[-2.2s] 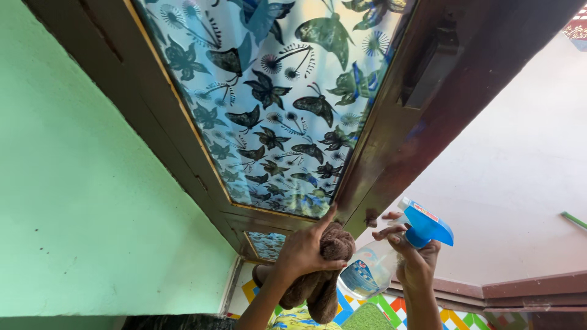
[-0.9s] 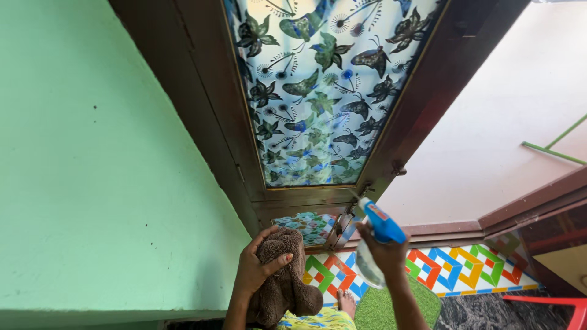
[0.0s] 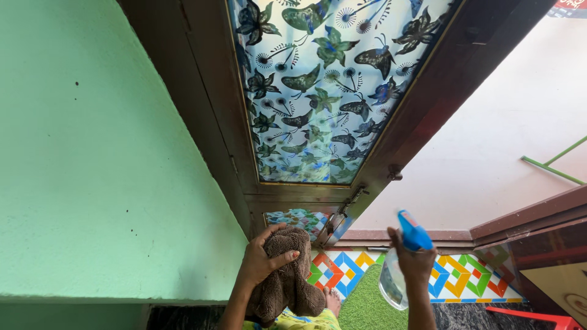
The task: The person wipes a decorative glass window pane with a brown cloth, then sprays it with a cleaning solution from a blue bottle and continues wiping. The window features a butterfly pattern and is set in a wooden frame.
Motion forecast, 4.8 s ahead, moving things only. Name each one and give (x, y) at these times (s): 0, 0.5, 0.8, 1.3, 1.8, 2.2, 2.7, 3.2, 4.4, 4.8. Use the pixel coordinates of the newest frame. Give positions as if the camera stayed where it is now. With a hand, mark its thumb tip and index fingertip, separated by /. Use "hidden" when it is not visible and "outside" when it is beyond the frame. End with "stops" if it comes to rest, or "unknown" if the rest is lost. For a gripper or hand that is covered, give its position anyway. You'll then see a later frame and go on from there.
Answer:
brown cloth: (288, 273) (283, 279) (276, 281) (280, 279) (281, 278) (281, 282) (275, 283) (283, 282) (304, 235) (316, 222)
spray bottle with blue trigger head: (404, 261) (349, 258) (357, 246) (402, 243) (412, 233) (389, 206) (343, 239) (412, 229) (424, 198) (420, 178)
left hand: (296, 255)/(286, 226) (293, 260)/(281, 230) (285, 263)/(272, 233) (290, 261)/(279, 232) (284, 259)/(278, 231) (285, 262)/(278, 232) (279, 263)/(271, 235) (285, 262)/(279, 234) (294, 217)/(286, 199) (307, 205)/(296, 188)
right hand: (389, 231)/(394, 234) (330, 242)/(338, 234) (342, 230)/(348, 222) (399, 218)/(406, 216) (414, 206)/(426, 205) (382, 185)/(401, 180) (329, 216)/(340, 208) (411, 198)/(426, 198) (419, 172)/(436, 157) (420, 154)/(433, 145)

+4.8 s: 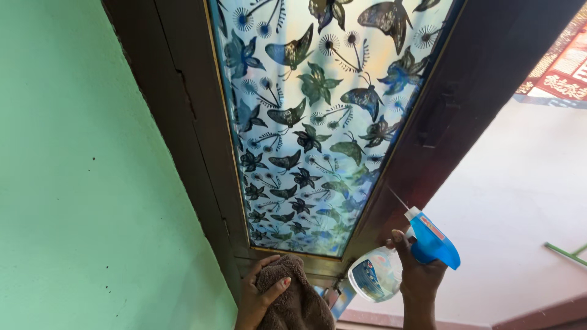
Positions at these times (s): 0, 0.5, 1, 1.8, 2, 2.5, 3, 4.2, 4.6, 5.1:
brown cloth: (293, 297) (275, 277) (272, 289) (261, 312) (255, 327) outside outside (274, 318) (273, 323) outside
spray bottle with blue trigger head: (396, 261) (375, 251) (404, 208) (312, 261) (310, 294) (312, 314) (344, 285) outside hidden hidden
left hand: (286, 278)/(279, 258) (266, 268)/(260, 255) (257, 277)/(252, 263) (247, 296)/(243, 280) (243, 308)/(240, 289) (242, 315)/(238, 299) (272, 320)/(272, 307) outside/(250, 322) outside/(254, 323) outside
right hand: (395, 236)/(408, 228) (369, 225)/(379, 214) (409, 173)/(441, 159) (314, 218)/(330, 200) (311, 250)/(323, 240) (313, 278)/(318, 272) (331, 291)/(340, 270) outside/(310, 327) outside outside

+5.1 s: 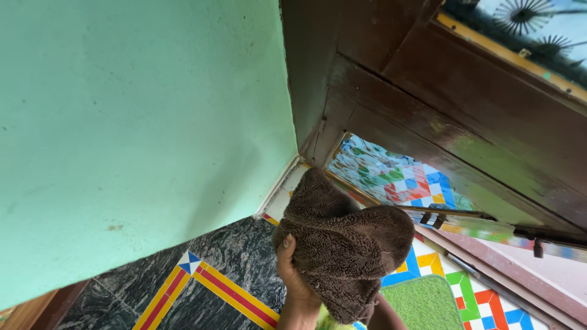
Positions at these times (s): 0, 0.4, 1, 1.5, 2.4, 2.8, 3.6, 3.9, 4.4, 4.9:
brown cloth: (341, 246) (358, 249) (416, 268) hidden hidden hidden outside outside hidden hidden
left hand: (295, 233)/(309, 220) (299, 239)/(323, 218) (375, 265)/(364, 214) unknown
right hand: (351, 241)/(356, 234) (364, 256)/(372, 245) outside unknown

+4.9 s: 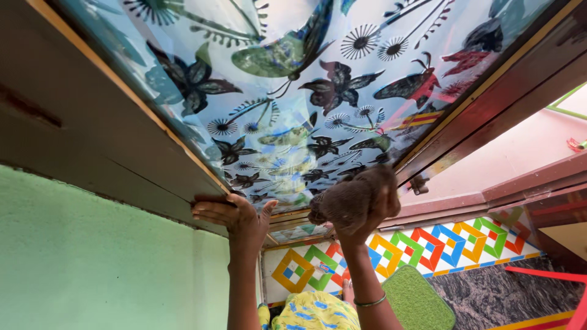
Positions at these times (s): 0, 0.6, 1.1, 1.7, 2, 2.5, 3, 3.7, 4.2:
brown cloth: (353, 200) (350, 219) (435, 202) (399, 196) (381, 215) (370, 222) (356, 234) (264, 241) (315, 240)
left hand: (275, 201)/(229, 195) (325, 201)/(266, 184) (351, 179)/(291, 167) (349, 179)/(290, 170) (349, 179)/(288, 168) (339, 182)/(294, 171) (315, 194)/(295, 181) stops
right hand: (338, 198)/(378, 186) (335, 225)/(364, 196) (409, 207)/(487, 189) (391, 199)/(423, 175) (381, 226)/(390, 195) (365, 233)/(386, 197) (356, 242)/(373, 214) (279, 243)/(288, 223) (306, 239)/(305, 221)

